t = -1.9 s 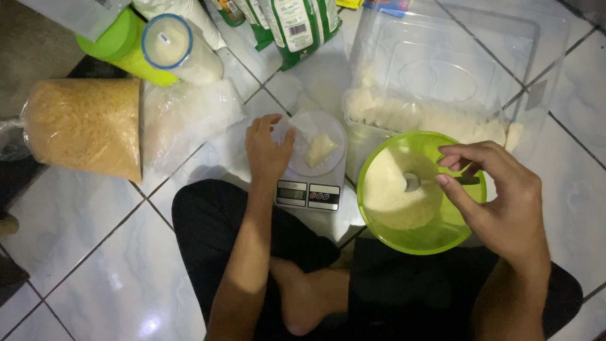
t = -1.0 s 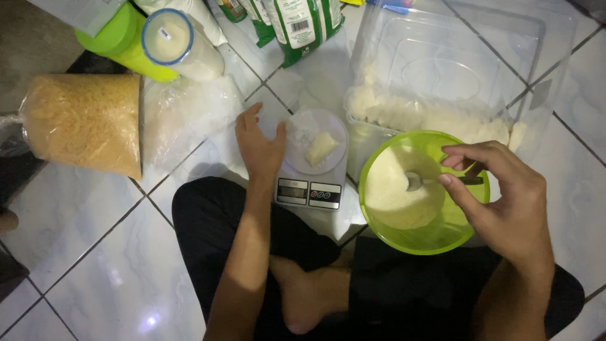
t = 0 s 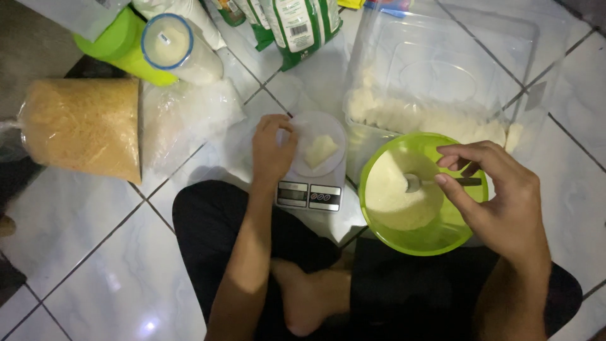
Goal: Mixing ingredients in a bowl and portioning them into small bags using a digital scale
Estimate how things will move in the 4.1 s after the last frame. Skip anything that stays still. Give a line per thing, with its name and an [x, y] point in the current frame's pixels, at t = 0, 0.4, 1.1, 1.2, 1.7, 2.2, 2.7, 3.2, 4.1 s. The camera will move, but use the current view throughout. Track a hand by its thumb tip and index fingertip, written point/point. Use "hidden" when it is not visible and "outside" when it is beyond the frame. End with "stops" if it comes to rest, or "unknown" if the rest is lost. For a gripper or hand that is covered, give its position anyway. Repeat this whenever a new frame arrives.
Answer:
small clear bag of powder: [318, 148] [342, 139] [371, 102] [374, 97] [387, 80] [370, 75] stops
left hand: [292, 134]/[292, 132] [316, 133]/[320, 137] [296, 123]/[289, 117] [294, 121]/[289, 116] [293, 123]/[288, 119] [292, 120]/[285, 117] [291, 120]/[285, 118] [290, 123]/[284, 119] [200, 140]/[181, 114]
right hand: [438, 172]/[442, 154] [361, 161]/[363, 95] [405, 49]/[414, 45] [404, 53]/[418, 49] [380, 71]/[391, 85] [388, 25]/[395, 64] [383, 25]/[387, 58] [381, 29]/[387, 62] [548, 83]/[507, 69]

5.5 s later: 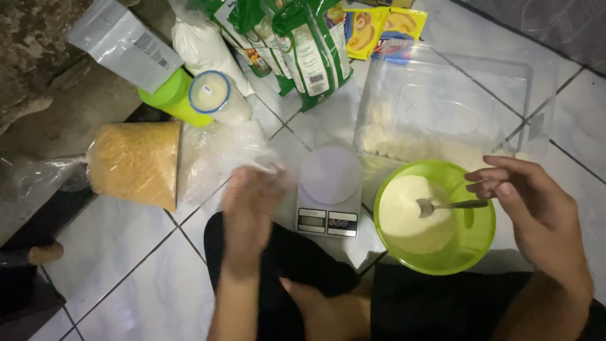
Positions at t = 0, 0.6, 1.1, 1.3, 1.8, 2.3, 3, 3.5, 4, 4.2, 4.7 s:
small clear bag of powder: [270, 169] [408, 199] [419, 217] [416, 216] [430, 206] [422, 205] [420, 211] [413, 207] [375, 198] [373, 198] [366, 192]
metal spoon: [449, 206] hidden hidden hidden hidden hidden hidden hidden [431, 208] [440, 207] [429, 209]
left hand: [252, 174]/[258, 178] [382, 195]/[369, 178] [447, 233]/[433, 201] [430, 225]/[427, 201] [437, 213]/[418, 189] [430, 198]/[406, 183] [416, 204]/[405, 202] [401, 207]/[396, 200] [393, 205]/[378, 189] [394, 207]/[381, 190] [387, 195]/[373, 185]
right hand: [501, 184]/[489, 161] [436, 201]/[438, 205] [416, 216]/[451, 225] [423, 224]/[431, 221] [457, 215]/[449, 209] [433, 229]/[435, 223] [426, 226]/[430, 207] [423, 231]/[427, 206] [449, 215]/[440, 201] [448, 213]/[443, 214] [442, 207]/[451, 218]

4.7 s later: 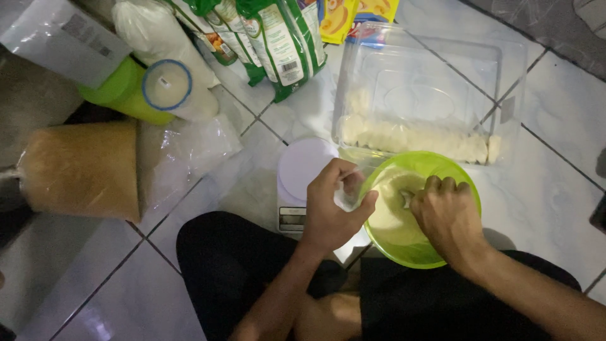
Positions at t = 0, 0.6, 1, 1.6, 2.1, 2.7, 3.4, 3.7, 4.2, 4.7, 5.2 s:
small clear bag of powder: [351, 190] [354, 191] [355, 191] [359, 199] [379, 207] [412, 220] [411, 221] [377, 214] [352, 199] [350, 199] [356, 204]
metal spoon: [409, 198] [407, 203] [407, 206] [421, 210] [474, 201] [451, 204] [479, 186] [463, 167] [407, 190] [399, 202] [418, 202]
left hand: [373, 192]/[358, 182] [371, 200]/[364, 177] [360, 207]/[361, 182] [359, 207]/[358, 182] [368, 215]/[374, 191] [404, 232]/[415, 197] [401, 238]/[412, 214] [375, 235]/[395, 214] [356, 218]/[373, 192] [353, 220]/[377, 191] [358, 218]/[371, 194]
right hand: [424, 196]/[433, 206] [419, 203]/[426, 212] [422, 208]/[411, 202] [451, 221]/[435, 207] [509, 205]/[496, 191] [489, 204]/[475, 194] [530, 199]/[516, 171] [503, 178]/[492, 165] [432, 194]/[431, 195] [419, 201]/[425, 210] [451, 219]/[435, 200]

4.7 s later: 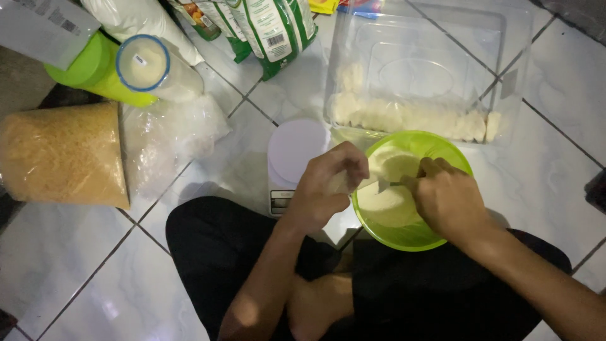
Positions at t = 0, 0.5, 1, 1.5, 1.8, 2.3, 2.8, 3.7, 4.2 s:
small clear bag of powder: [341, 183] [347, 188] [369, 193] [393, 204] [397, 205] [343, 195] [316, 155] [306, 152] [306, 152]
metal spoon: [394, 184] [413, 183] [482, 179] [439, 186] [425, 186] [467, 151] [424, 195] [413, 193] [415, 189]
left hand: [344, 204]/[369, 173] [349, 203]/[362, 177] [361, 213]/[373, 179] [377, 220]/[389, 181] [390, 231]/[399, 175] [366, 184]/[381, 182] [310, 139]/[306, 149] [281, 135]/[257, 121] [276, 131]/[255, 120]
right hand: [414, 182]/[420, 191] [447, 200]/[431, 181] [529, 184]/[513, 164] [489, 187]/[466, 176] [505, 188]/[460, 163] [501, 159]/[498, 137] [458, 206]/[445, 187] [448, 202]/[431, 186] [455, 195]/[448, 193]

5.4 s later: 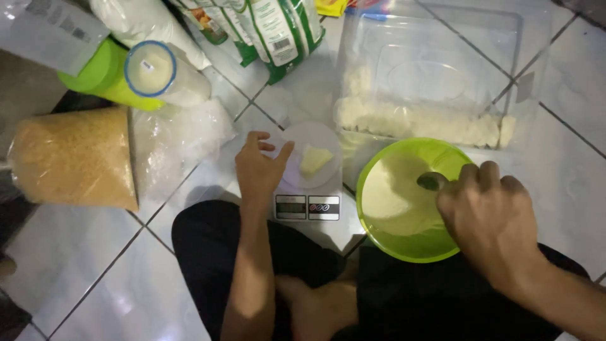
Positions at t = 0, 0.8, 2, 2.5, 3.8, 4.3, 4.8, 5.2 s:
small clear bag of powder: [313, 157] [310, 159] [373, 211] [385, 192] [385, 189] [382, 187] [387, 194] [414, 199]
metal spoon: [436, 183] [420, 186] hidden hidden [458, 198] stops
left hand: [291, 143]/[270, 138] [295, 149]/[277, 140] [356, 204]/[354, 175] [399, 226]/[387, 178] [375, 199]/[382, 164] [375, 198]/[379, 163] [380, 199]/[380, 172] [404, 212]/[391, 179]
right hand: [463, 181]/[469, 212] [436, 201]/[429, 181] [371, 226]/[378, 176] [416, 198]/[425, 196] [413, 184]/[418, 181] [411, 180]/[417, 177] [407, 192]/[413, 179] [497, 235]/[496, 141]

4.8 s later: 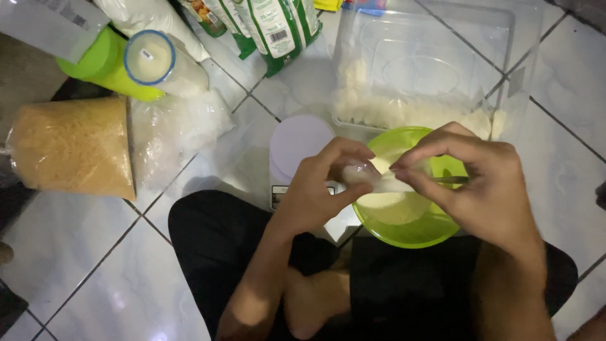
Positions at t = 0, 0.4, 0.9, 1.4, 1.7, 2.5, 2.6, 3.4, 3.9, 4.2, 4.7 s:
small clear bag of powder: [377, 179] [402, 183] [394, 175] [365, 157] [309, 139] [312, 149] stops
left hand: [370, 185]/[370, 158] [392, 196]/[380, 164] [406, 201]/[402, 158] [350, 159]/[350, 164] [298, 137]/[297, 137] [285, 131]/[274, 122] [284, 131]/[273, 122] [283, 130]/[275, 125] [281, 130]/[268, 120] [285, 130]/[270, 119] [288, 131]/[273, 120]
right hand: [395, 176]/[401, 163] [477, 212]/[478, 125] [427, 169]/[425, 169] [404, 188]/[410, 144] [417, 172]/[416, 147] [418, 168]/[417, 153] [418, 169]/[418, 154] [420, 169]/[418, 156] [423, 168]/[420, 155] [419, 169]/[419, 152] [419, 170]/[415, 156]

